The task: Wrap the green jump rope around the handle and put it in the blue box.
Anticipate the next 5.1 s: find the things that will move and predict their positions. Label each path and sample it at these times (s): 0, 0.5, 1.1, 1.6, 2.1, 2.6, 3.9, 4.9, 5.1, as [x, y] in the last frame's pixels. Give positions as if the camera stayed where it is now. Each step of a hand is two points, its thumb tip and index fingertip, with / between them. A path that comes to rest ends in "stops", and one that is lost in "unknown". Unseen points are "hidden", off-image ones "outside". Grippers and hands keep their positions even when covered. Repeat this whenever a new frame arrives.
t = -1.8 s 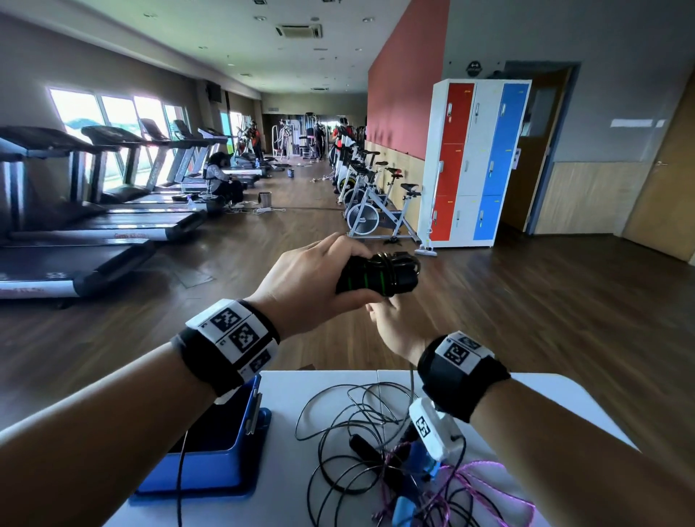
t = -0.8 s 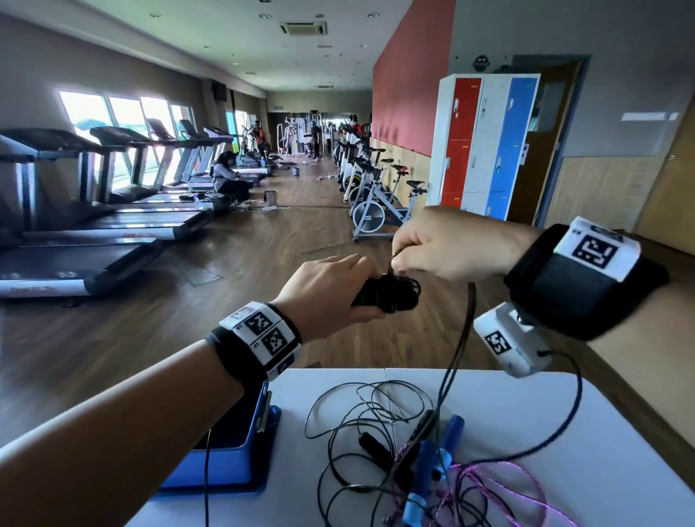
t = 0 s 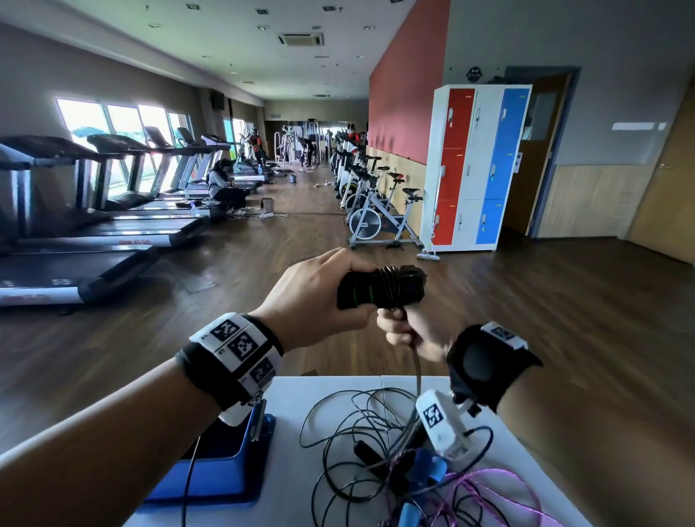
green and black jump rope with wound cord: [381, 288] [356, 272] [380, 316] [377, 277] [364, 278] [358, 286] [380, 295] [366, 298] [365, 297]
loose green and black jump rope: [402, 472] [402, 472] [402, 472] [402, 472] [402, 472] [402, 472] [402, 472] [368, 448] [390, 472]
left hand: [367, 310]/[367, 273] [351, 288]/[344, 258] [360, 331]/[365, 296] [362, 304]/[358, 263] [359, 306]/[349, 264] [356, 312]/[340, 276] [377, 321]/[369, 275] [357, 313]/[355, 275] [357, 312]/[359, 277]
right hand: [385, 297]/[388, 306] [366, 311]/[373, 325] [382, 283]/[384, 275] [376, 288]/[379, 296] [359, 321]/[362, 333] [374, 303]/[382, 316] [372, 311]/[368, 319] [374, 334]/[376, 339] [381, 310]/[388, 316]

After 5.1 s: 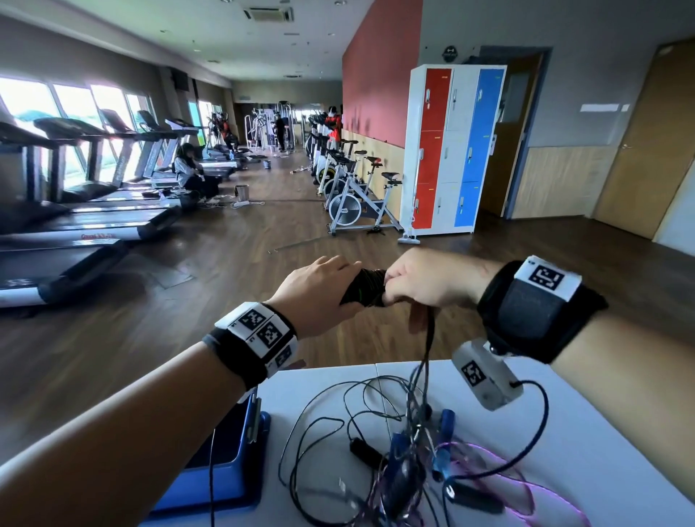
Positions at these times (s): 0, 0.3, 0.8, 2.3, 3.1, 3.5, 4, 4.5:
green and black jump rope with wound cord: [369, 288] [381, 319] [389, 310] [403, 305] [362, 294] [337, 259] [383, 288] [383, 290]
loose green and black jump rope: [434, 487] [464, 426] [429, 444] [442, 451] [401, 455] [412, 457] [394, 457] [412, 467]
left hand: [360, 304]/[360, 266] [363, 328]/[378, 294] [369, 329]/[390, 277] [392, 329]/[391, 285] [354, 318]/[350, 276] [328, 284]/[321, 245] [367, 313]/[367, 265] [368, 316]/[367, 268]
right hand: [389, 301]/[398, 307] [390, 288]/[394, 294] [383, 283]/[385, 285] [449, 421]/[438, 390] [422, 393]/[420, 406] [495, 487]/[492, 493] [462, 439]/[470, 444] [397, 427]/[388, 427]

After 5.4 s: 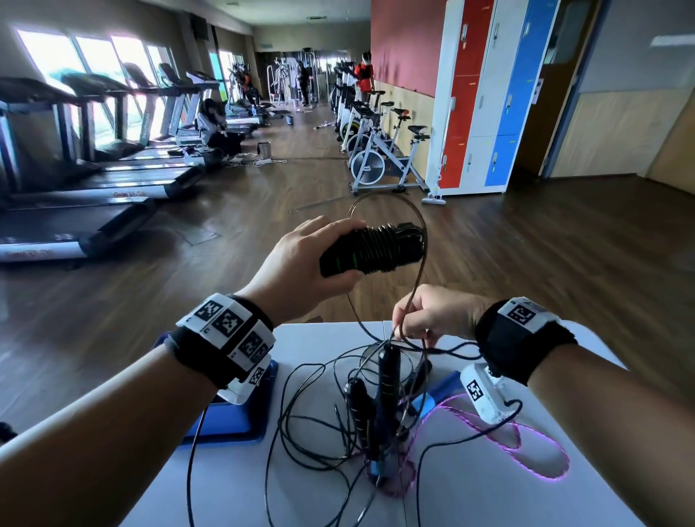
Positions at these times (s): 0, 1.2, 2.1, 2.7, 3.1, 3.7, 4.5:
green and black jump rope with wound cord: [372, 250] [351, 269] [356, 274] [363, 286] [367, 289] [333, 286] [346, 281]
loose green and black jump rope: [378, 397] [429, 288] [446, 388] [472, 409] [473, 436] stops
left hand: [356, 275]/[360, 226] [333, 293]/[347, 253] [341, 293]/[351, 261] [345, 302]/[358, 273] [350, 305]/[363, 277] [342, 310]/[350, 278] [333, 298]/[346, 268]
right hand: [398, 331]/[398, 335] [503, 269]/[491, 269] [453, 380]/[463, 399] [503, 405]/[512, 415] [470, 396]/[485, 409] [305, 281]/[338, 293] [371, 281]/[375, 295]

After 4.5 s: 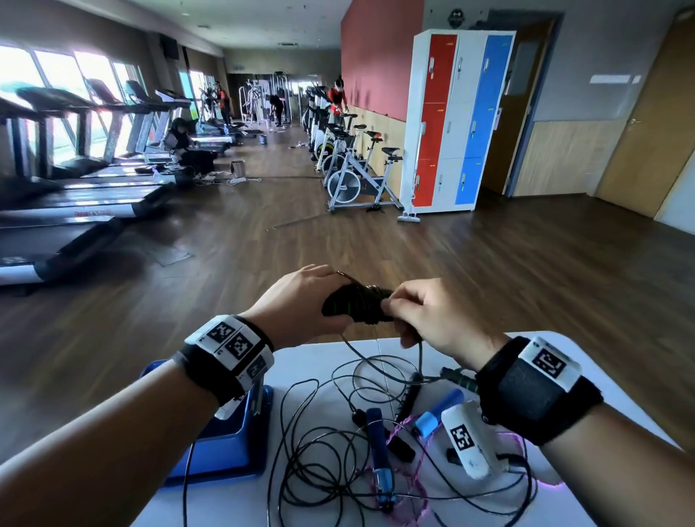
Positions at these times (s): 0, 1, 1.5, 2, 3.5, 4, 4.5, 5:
green and black jump rope with wound cord: [362, 303] [405, 286] [417, 272] [439, 297] [413, 275] [414, 276] [432, 277] [405, 282]
left hand: [350, 320]/[358, 289] [386, 292]/[395, 282] [407, 281]/[409, 260] [411, 307]/[428, 266] [395, 286]/[403, 249] [399, 287]/[408, 269] [409, 295]/[414, 263] [406, 304]/[405, 280]
right hand: [387, 302]/[392, 316] [367, 311]/[364, 299] [414, 330]/[411, 347] [453, 272]/[468, 285] [399, 314]/[396, 340] [433, 287]/[455, 301] [429, 251]/[443, 260] [409, 263]/[418, 264]

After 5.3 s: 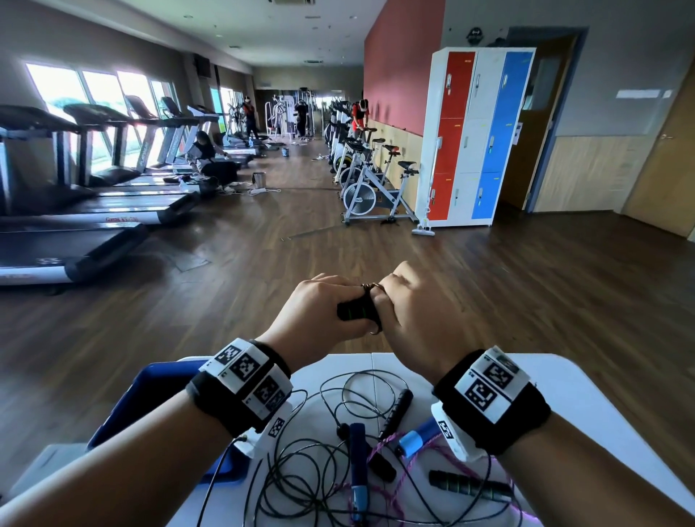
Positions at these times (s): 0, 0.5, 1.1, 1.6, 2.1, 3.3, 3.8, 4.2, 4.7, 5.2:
green and black jump rope with wound cord: [367, 306] [377, 313] [378, 321] [376, 323] [376, 317] [367, 315] [372, 321] [376, 314] [368, 307] [370, 303]
left hand: [375, 327]/[374, 306] [380, 333]/[377, 310] [379, 344]/[380, 314] [385, 347]/[384, 321] [373, 337]/[372, 316] [370, 335]/[365, 297] [370, 337]/[365, 313] [372, 316]/[370, 310] [366, 301]/[360, 308] [363, 302]/[357, 311]
right hand: [378, 289]/[384, 308] [390, 282]/[399, 287] [378, 285]/[389, 304] [378, 282]/[395, 311] [378, 284]/[389, 300] [379, 292]/[374, 298] [378, 291]/[369, 297] [381, 283]/[376, 291] [370, 293]/[379, 278] [379, 304]/[392, 314]

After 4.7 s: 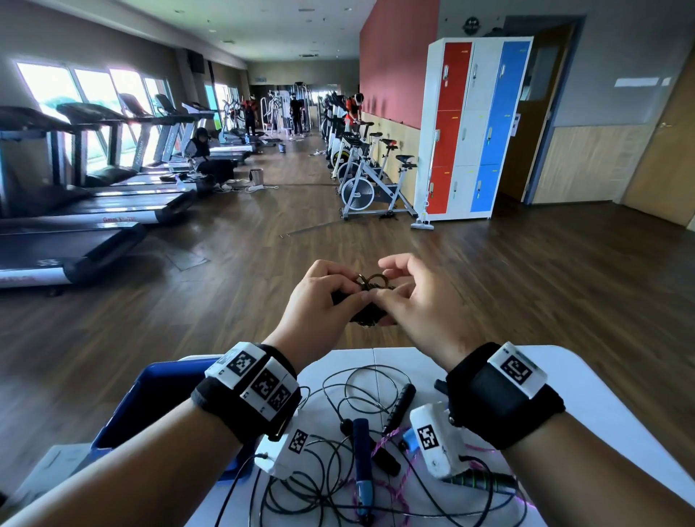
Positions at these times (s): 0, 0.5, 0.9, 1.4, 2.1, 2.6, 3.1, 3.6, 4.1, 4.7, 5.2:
green and black jump rope with wound cord: [369, 302] [371, 299] [373, 298] [365, 318] [379, 327] [381, 302] [375, 301] [380, 289] [382, 294] [385, 299] [387, 287]
left hand: [367, 296]/[362, 303] [364, 298]/[358, 307] [349, 285]/[347, 290] [335, 264]/[343, 265] [347, 288]/[352, 292] [334, 267]/[349, 280] [336, 269]/[339, 273] [361, 283]/[352, 247] [361, 288]/[353, 271] [352, 269]/[353, 262] [361, 268]/[364, 268]
right hand: [371, 288]/[379, 273] [380, 299]/[394, 309] [387, 295]/[398, 273] [371, 324]/[386, 322] [389, 340]/[379, 330] [380, 336]/[377, 314] [375, 340]/[386, 314] [366, 320]/[393, 303] [367, 323]/[396, 306] [367, 329]/[399, 310] [371, 320]/[404, 294]

